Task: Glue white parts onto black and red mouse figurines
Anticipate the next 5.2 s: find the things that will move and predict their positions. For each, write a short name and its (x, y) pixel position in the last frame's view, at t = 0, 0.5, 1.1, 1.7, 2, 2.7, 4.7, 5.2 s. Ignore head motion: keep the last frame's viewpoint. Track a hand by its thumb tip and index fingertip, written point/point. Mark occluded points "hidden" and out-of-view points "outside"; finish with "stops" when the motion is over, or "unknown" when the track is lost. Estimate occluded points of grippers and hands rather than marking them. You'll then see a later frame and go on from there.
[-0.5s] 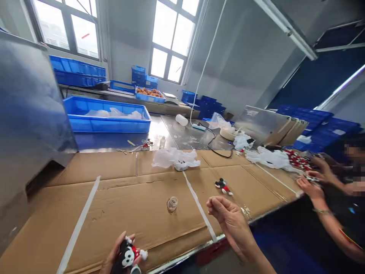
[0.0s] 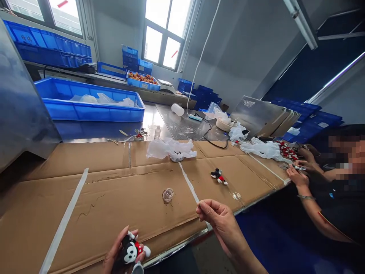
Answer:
mouse figurine with white megaphone: hidden (135, 254) (133, 259) (130, 261) (131, 260) (132, 270) outside outside
tiny dark figurine part: hidden hidden (168, 193) (166, 193) (166, 192) (174, 218) outside outside
right hand: (199, 201)/(197, 209) (184, 194)/(187, 201) (167, 187)/(172, 196) (166, 186)/(172, 196) (165, 186)/(172, 197) (173, 213)/(179, 226) outside outside

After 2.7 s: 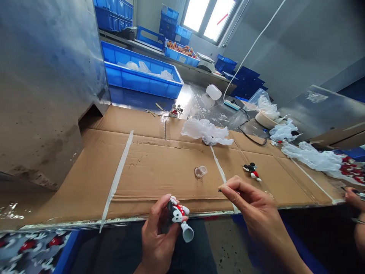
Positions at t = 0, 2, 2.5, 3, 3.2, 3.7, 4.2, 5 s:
mouse figurine with white megaphone: (177, 215) (201, 250) (201, 255) (200, 250) (201, 250) (199, 253) stops
tiny dark figurine part: (220, 190) (217, 251) (213, 255) (212, 252) (212, 253) (210, 255) (209, 254) hidden
left hand: (183, 216)/(169, 196) (209, 270)/(198, 242) outside/(203, 254) (207, 267)/(197, 239) (208, 265)/(200, 247) (211, 269)/(199, 252) (209, 269)/(199, 252) (204, 259)/(196, 251)
right hand: (220, 185)/(223, 197) (225, 249)/(223, 263) (218, 251)/(216, 266) (217, 252)/(215, 264) (217, 252)/(215, 264) (215, 254)/(214, 266) (214, 253)/(213, 264) (214, 245)/(205, 245)

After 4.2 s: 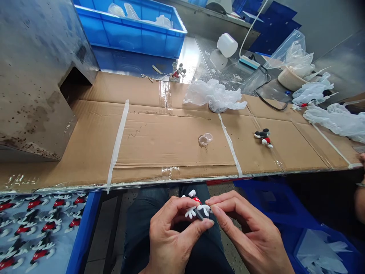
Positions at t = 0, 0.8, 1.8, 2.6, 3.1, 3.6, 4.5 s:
mouse figurine with white megaphone: (199, 209) (197, 208) (199, 219) (207, 226) (204, 229) (187, 212) (184, 215)
left hand: (209, 221)/(200, 208) (204, 213)/(197, 207) (191, 218)/(198, 208) unknown
right hand: (215, 209)/(213, 217) (215, 202)/(206, 202) (209, 206)/(206, 220) (217, 211)/(211, 223) (216, 215)/(210, 227) (209, 230)/(203, 216) (206, 217)/(202, 216)

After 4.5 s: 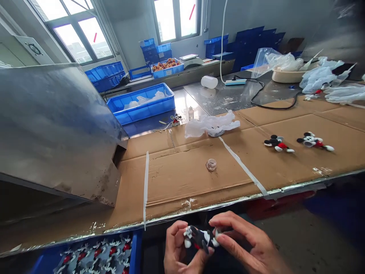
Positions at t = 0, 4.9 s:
mouse figurine with white megaphone: (314, 142) outside
right hand: (217, 236)/(211, 235) (328, 132)/(329, 133)

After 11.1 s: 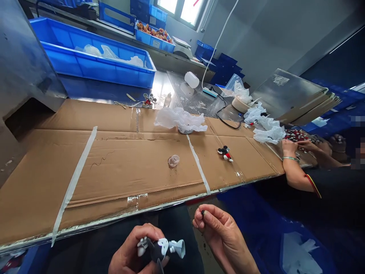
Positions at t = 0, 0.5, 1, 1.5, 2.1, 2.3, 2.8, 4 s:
mouse figurine with white megaphone: hidden hidden (167, 253) (159, 240) (155, 247) (153, 246) (153, 249) (154, 249)
tiny dark figurine part: (203, 214) (205, 225) (202, 224) (192, 176) (175, 157) (176, 157) (185, 156) (175, 157)
right hand: (204, 212)/(198, 209) (206, 221)/(201, 222) (204, 219)/(203, 232) (193, 175)/(191, 182) (176, 156)/(176, 160) (176, 156)/(177, 160) (185, 154)/(188, 153) (175, 155)/(178, 158)

